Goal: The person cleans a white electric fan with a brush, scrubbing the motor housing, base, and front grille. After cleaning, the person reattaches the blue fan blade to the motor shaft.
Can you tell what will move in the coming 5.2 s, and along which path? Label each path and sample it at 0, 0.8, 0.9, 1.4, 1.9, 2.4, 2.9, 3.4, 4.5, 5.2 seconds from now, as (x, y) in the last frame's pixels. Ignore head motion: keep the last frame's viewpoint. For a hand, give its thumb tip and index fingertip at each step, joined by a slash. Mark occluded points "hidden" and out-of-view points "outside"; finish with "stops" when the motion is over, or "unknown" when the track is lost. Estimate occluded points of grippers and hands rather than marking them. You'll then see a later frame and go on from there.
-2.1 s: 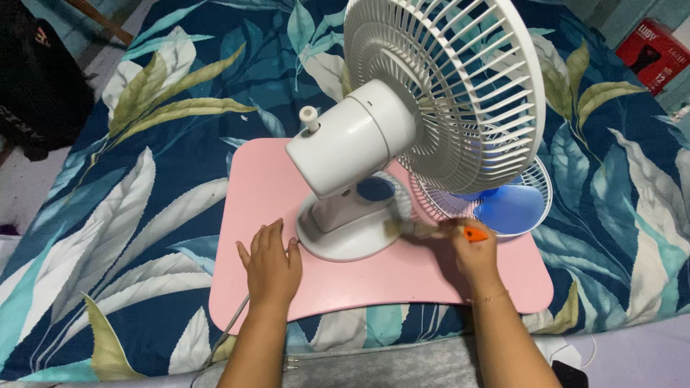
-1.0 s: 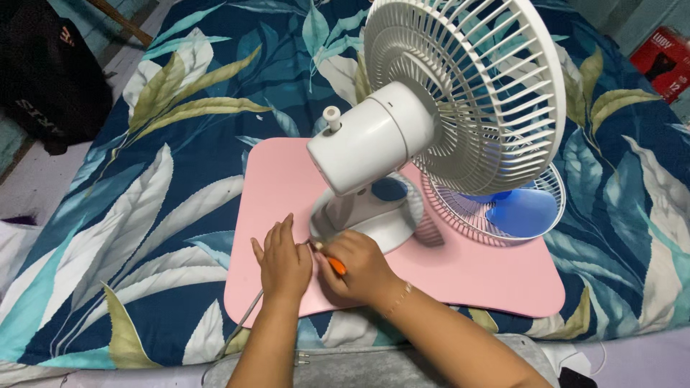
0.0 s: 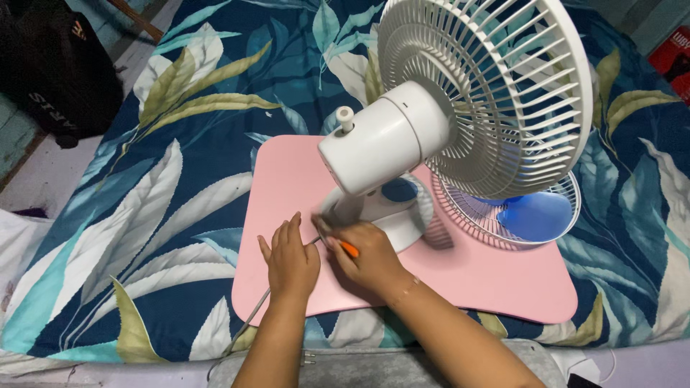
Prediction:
paintbrush with orange-tipped handle: (334, 237) (343, 229) (352, 235) (340, 227) (397, 256) (406, 260) (408, 244) (439, 229) (458, 239) (404, 271)
right hand: (329, 244)/(328, 234) (338, 228)/(342, 227) (349, 238)/(352, 238) (333, 231)/(337, 226) (408, 256)/(403, 254) (402, 265)/(405, 263) (419, 256)/(415, 250) (437, 237)/(439, 233) (460, 242)/(463, 238) (410, 282)/(406, 275)

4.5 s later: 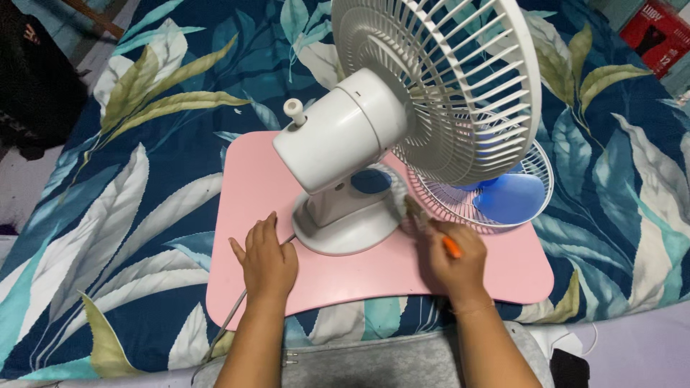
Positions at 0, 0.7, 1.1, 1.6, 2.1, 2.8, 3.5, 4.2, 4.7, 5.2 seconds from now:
paintbrush with orange-tipped handle: (431, 227) (378, 264) (440, 233) (425, 245) (425, 248) (425, 256) (355, 301) (394, 253) (410, 232) (428, 198)
white electric desk fan: (395, 113) (395, 113) (387, 112) (370, 132) (343, 141) (358, 143) (362, 134) (364, 135) (360, 137) (359, 140)
left hand: (283, 245)/(271, 215) (289, 245)/(271, 212) (357, 212)/(309, 180) (340, 186)/(307, 168) (310, 178)/(289, 165) (318, 168)/(302, 153) (335, 171)/(307, 143) (357, 228)/(321, 182) (369, 264)/(340, 210) (367, 258)/(344, 207)
right hand: (433, 230)/(436, 225) (385, 274)/(381, 268) (444, 232)/(444, 228) (433, 244)/(427, 240) (435, 243)/(431, 243) (435, 249)/(432, 251) (356, 313)/(361, 311) (404, 259)/(402, 254) (404, 228)/(403, 225) (427, 187)/(427, 179)

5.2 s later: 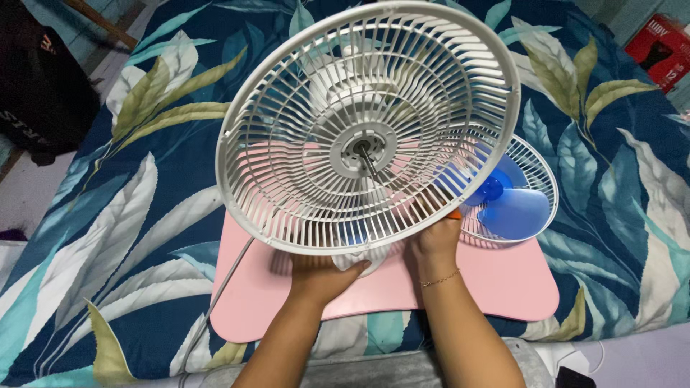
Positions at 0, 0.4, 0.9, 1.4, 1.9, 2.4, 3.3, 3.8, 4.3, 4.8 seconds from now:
paintbrush with orange-tipped handle: (429, 207) (426, 214) (443, 210) (391, 266) (427, 218) (402, 161) (389, 281) (414, 189) (393, 204) (389, 271)
white electric desk fan: (361, 150) (360, 149) (358, 144) (348, 142) (347, 146) (348, 144) (350, 144) (353, 145) (352, 144) (346, 144)
left hand: (368, 266)/(345, 216) (368, 264)/(344, 217) (366, 260)/(342, 215) (352, 260)/(326, 214) (351, 262)/(340, 227) (348, 260)/(330, 216) (336, 249)/(324, 223) (339, 249)/(326, 222) (340, 250)/(328, 222) (355, 252)/(329, 213)
right hand: (429, 196)/(428, 188) (419, 208)/(420, 196) (443, 208)/(438, 204) (395, 272)/(394, 269) (420, 230)/(414, 221) (388, 140)/(383, 127) (401, 284)/(397, 280) (427, 195)/(419, 181) (403, 221)/(398, 210) (406, 277)/(402, 273)

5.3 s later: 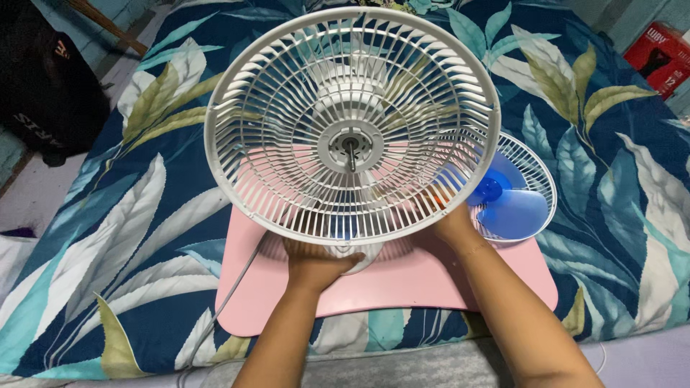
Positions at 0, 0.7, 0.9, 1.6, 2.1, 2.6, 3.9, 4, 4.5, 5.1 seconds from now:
paintbrush with orange-tipped handle: (414, 194) (369, 281) (393, 241) (407, 235) (375, 274) (420, 205) hidden hidden (430, 257) (471, 248)
white electric desk fan: (350, 147) (334, 133) (330, 134) (330, 133) (331, 134) (332, 135) (388, 153) (398, 155) (387, 152) (378, 143)
left hand: (362, 260)/(330, 211) (340, 243)/(316, 209) (338, 245)/(319, 212) (338, 243)/(315, 210) (340, 243)/(315, 208) (340, 243)/(317, 208) (371, 279)/(343, 232) (373, 280)/(346, 234) (373, 267)/(343, 224) (369, 260)/(334, 216)
right hand: (415, 194)/(413, 190) (383, 289)/(382, 285) (406, 236)/(400, 239) (400, 238)/(402, 233) (392, 283)/(384, 277) (414, 204)/(412, 197) (408, 189)/(404, 174) (405, 186)/(402, 174) (435, 254)/(431, 251) (425, 188)/(420, 183)

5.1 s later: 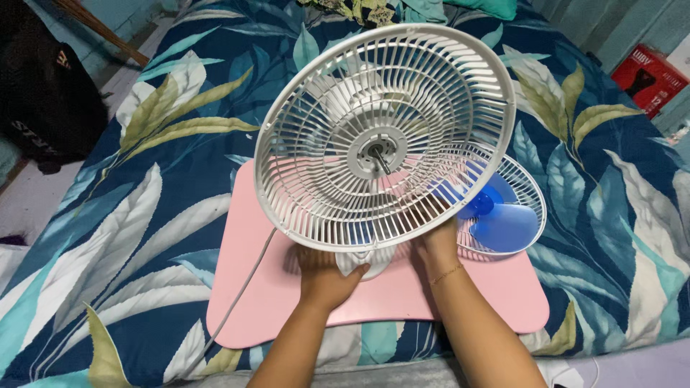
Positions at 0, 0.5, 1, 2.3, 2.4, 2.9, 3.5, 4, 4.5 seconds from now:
paintbrush with orange-tipped handle: (467, 256) (516, 246) (354, 267) (412, 136) (447, 128) (339, 168) (398, 131) (392, 141) (371, 237)
left hand: (368, 268)/(333, 225) (368, 269)/(333, 224) (362, 272)/(330, 224) (336, 240)/(327, 219) (336, 239)/(327, 219) (336, 240)/(324, 214) (341, 239)/(339, 220) (342, 239)/(337, 217) (341, 244)/(341, 223)
right hand: (422, 198)/(417, 193) (518, 263)/(521, 257) (362, 291)/(359, 278) (417, 166)/(422, 154) (444, 160)/(452, 148) (350, 201)/(350, 190) (404, 161)/(406, 162) (396, 176)/(397, 170) (380, 242)/(375, 237)

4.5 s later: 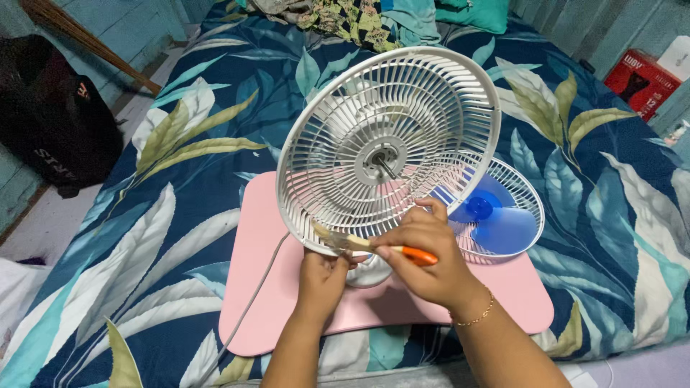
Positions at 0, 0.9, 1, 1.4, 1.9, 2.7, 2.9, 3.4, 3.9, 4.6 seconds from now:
paintbrush with orange-tipped handle: (373, 246) (406, 248) (382, 260) (353, 161) (479, 185) (357, 161) (412, 129) (457, 195) (384, 261) (433, 146)
left hand: (346, 256)/(344, 236) (346, 253)/(337, 231) (347, 252)/(343, 233) (345, 251)/(334, 224) (345, 252)/(336, 228) (345, 252)/(334, 228) (345, 253)/(332, 227) (344, 253)/(332, 226) (345, 251)/(340, 233) (344, 252)/(335, 232)
right hand: (382, 251)/(377, 246) (409, 263)/(399, 247) (386, 280)/(377, 269) (362, 189)/(354, 186) (474, 202)/(475, 200) (363, 185)/(360, 181) (417, 149)/(417, 144) (455, 208)/(456, 207) (383, 278)/(382, 270) (437, 166)/(439, 163)

